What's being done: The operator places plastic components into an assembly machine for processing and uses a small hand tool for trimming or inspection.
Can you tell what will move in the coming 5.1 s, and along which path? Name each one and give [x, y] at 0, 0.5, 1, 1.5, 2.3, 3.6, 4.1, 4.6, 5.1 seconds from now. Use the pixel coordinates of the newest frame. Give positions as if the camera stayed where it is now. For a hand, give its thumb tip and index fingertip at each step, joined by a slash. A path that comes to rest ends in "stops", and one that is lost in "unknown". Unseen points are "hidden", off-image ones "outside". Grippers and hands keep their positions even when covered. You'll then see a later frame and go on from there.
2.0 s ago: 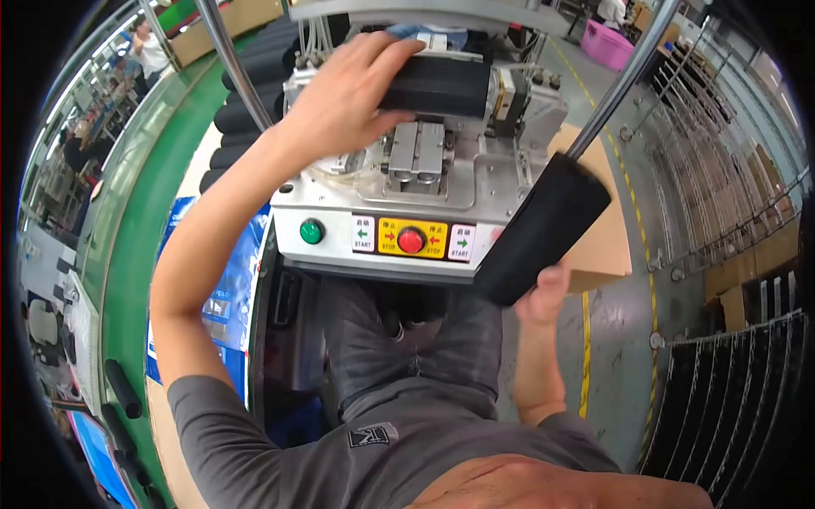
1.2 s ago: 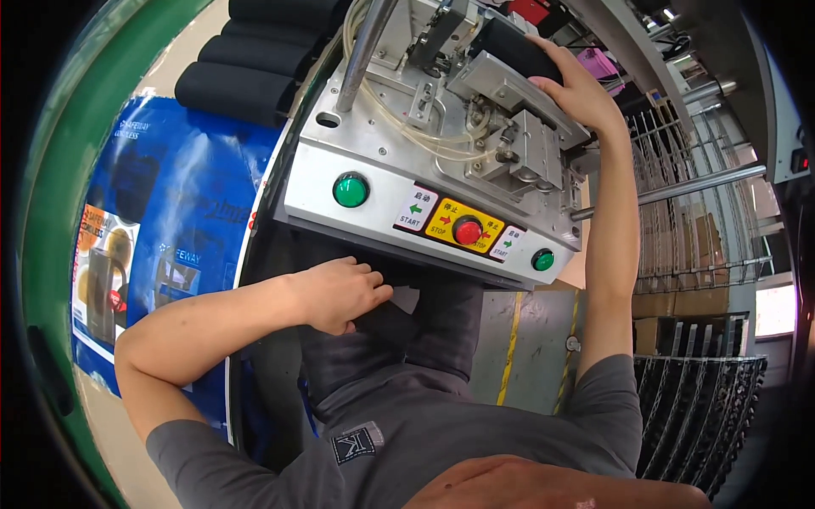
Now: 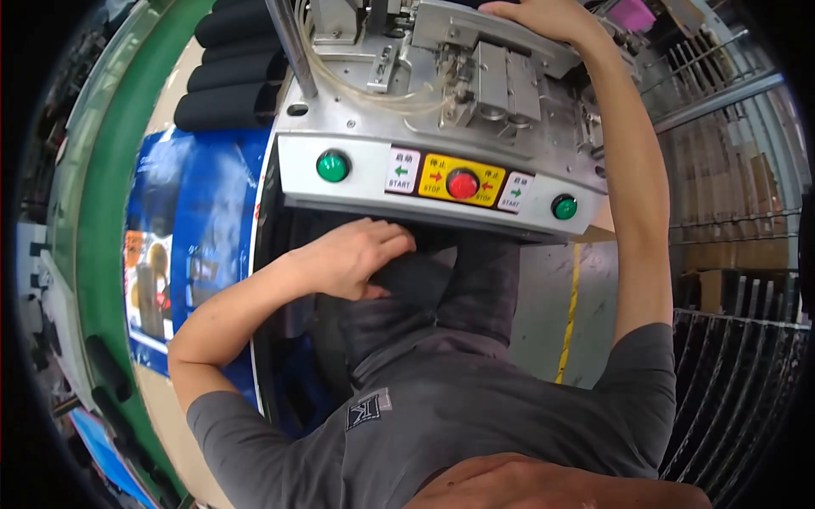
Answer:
black fabric sleeve: [401, 275] [338, 234] [304, 209] [300, 220] [215, 39] [220, 53] stops
black fabric sleeve: [481, 4] hidden hidden hidden hidden [499, 0] [499, 0] outside [407, 289]
black fabric sleeve: hidden hidden hidden hidden hidden [66, 251] [534, 232] [594, 227] outside
left hand: [378, 290]/[407, 251] [321, 257]/[330, 213] [298, 219]/[282, 191] [298, 223]/[301, 211] [189, 75]/[208, 21] [62, 292]/[73, 264] [497, 317]/[526, 199] [494, 13]/outside [379, 299]/[409, 259]
right hand: [515, 33]/[514, 4] [570, 205]/[583, 181] [405, 255]/[398, 250] [370, 230]/[356, 217] [399, 257]/[401, 250] [380, 276]/[362, 247] [486, 285]/[497, 196] [611, 265]/[578, 190] [543, 42]/outside

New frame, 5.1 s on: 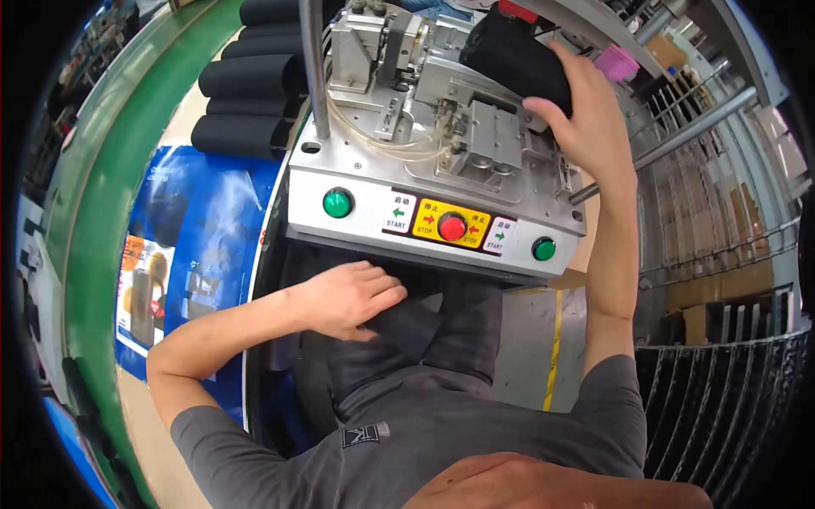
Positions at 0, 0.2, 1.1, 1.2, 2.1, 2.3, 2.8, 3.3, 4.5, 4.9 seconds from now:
black fabric sleeve: [397, 322] [388, 310] [392, 316] [392, 315] [337, 254] [293, 228] [213, 118] [249, 102] [240, 105] [240, 105]
black fabric sleeve: [517, 64] [480, 49] [464, 51] [461, 49] hidden hidden hidden hidden hidden [534, 74]
black fabric sleeve: hidden hidden hidden hidden hidden hidden hidden hidden [86, 243] [454, 273]
left hand: [370, 330]/[401, 293] [365, 319]/[388, 287] [362, 323]/[386, 287] [364, 324]/[390, 288] [325, 270]/[326, 232] [300, 241]/[288, 208] [200, 124]/[200, 91] [219, 120]/[248, 77] [71, 254]/[53, 240] [446, 353]/[438, 214]
right hand: [530, 102]/[549, 47] [518, 71]/[509, 30] [502, 73]/[488, 42] [502, 71]/[491, 40] [470, 288]/[467, 272] [395, 290]/[392, 285] [386, 300]/[387, 293] [385, 296]/[384, 288] [378, 332]/[366, 287] [429, 299]/[489, 234]

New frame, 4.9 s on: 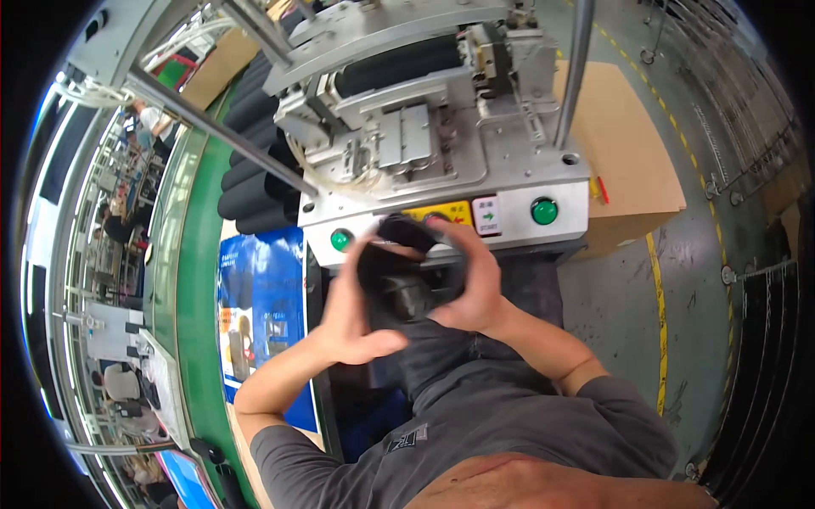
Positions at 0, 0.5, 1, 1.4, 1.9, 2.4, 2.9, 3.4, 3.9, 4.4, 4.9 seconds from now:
black fabric sleeve: [399, 65] [407, 60] [372, 181] [425, 320] [420, 321] [418, 320] [413, 309] [360, 276] [305, 264] [297, 262] [293, 263]
black fabric sleeve: [410, 270] [645, 213] [527, 107] [393, 53] [412, 49] [403, 56] hidden hidden hidden hidden hidden
left hand: [412, 342]/[377, 226] [404, 73]/[405, 51] [366, 199]/[360, 147] [416, 333]/[428, 301] [413, 335]/[427, 301] [413, 335]/[426, 302] [407, 328]/[422, 293] [362, 300]/[355, 265] [327, 283]/[307, 253] [280, 261]/[313, 238] [270, 260]/[309, 234]
right hand: [411, 296]/[429, 224] [668, 280]/[634, 178] [518, 186]/[553, 82] [417, 61]/[390, 26] [428, 55]/[407, 31] [421, 62]/[398, 44] [443, 90]/[439, 64] [535, 192]/[535, 156] [418, 302]/[406, 294] [335, 297]/[327, 307] [338, 291]/[333, 300]

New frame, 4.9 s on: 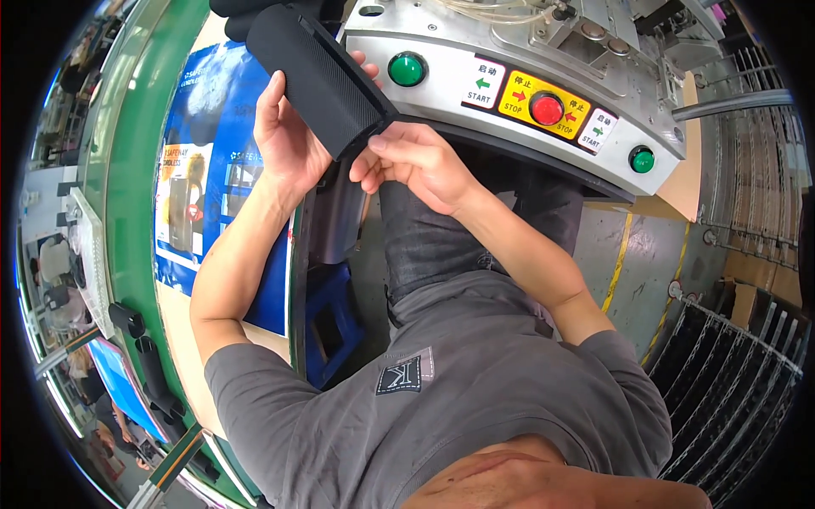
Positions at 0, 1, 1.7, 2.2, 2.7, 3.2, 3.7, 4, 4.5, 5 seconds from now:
black fabric sleeve: [321, 81] [323, 89] [316, 99] [300, 132] [313, 135] [321, 139] stops
red-handled pick tool: hidden hidden [646, 161] [579, 164] [402, 187] [397, 177] [393, 176] [386, 179] [391, 182] [379, 181]
left hand: [275, 73]/[342, 52] [278, 70]/[349, 60] [275, 82]/[342, 63] [245, 125]/[323, 94] [255, 109]/[326, 87] [262, 104]/[336, 94] stops
right hand: [372, 141]/[358, 153] [380, 149]/[385, 152] [655, 156]/[652, 158] [701, 187]/[705, 183] [411, 193]/[397, 180] [411, 182]/[396, 175] [408, 181]/[392, 174] [396, 181]/[387, 176] [382, 190]/[384, 185] [374, 196]/[374, 191]

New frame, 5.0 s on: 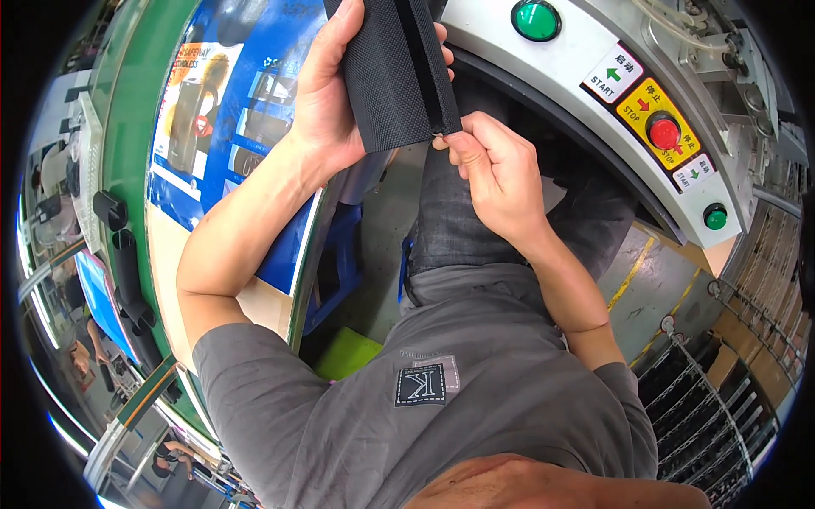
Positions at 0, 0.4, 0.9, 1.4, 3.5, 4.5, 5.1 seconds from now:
red-handled pick tool: [453, 137] [471, 136] [457, 136] [463, 135] [442, 138] [459, 134] [458, 127]
right hand: [441, 153]/[444, 148] [479, 147]/[475, 140] [466, 146]/[461, 143] [460, 142]/[459, 140] [448, 143]/[448, 154] [457, 144]/[459, 140] [467, 131]/[464, 127]

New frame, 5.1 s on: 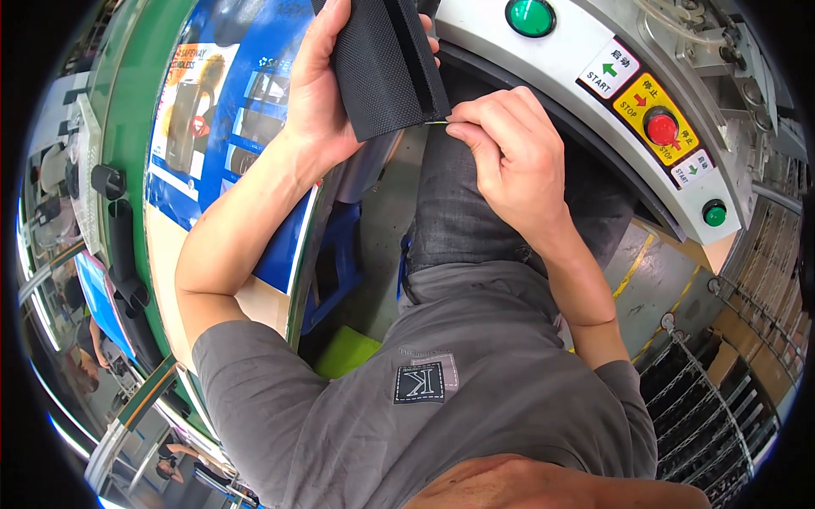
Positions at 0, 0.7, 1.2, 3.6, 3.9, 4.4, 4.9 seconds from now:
red-handled pick tool: [452, 123] [438, 119] [429, 119] [425, 127] [440, 136] [448, 129] [453, 127]
right hand: [461, 128]/[458, 124] [437, 127]/[441, 124] [433, 124]/[437, 121] [427, 139]/[435, 131] [421, 143]/[430, 135] [440, 138]/[446, 128] [462, 135]/[462, 131]

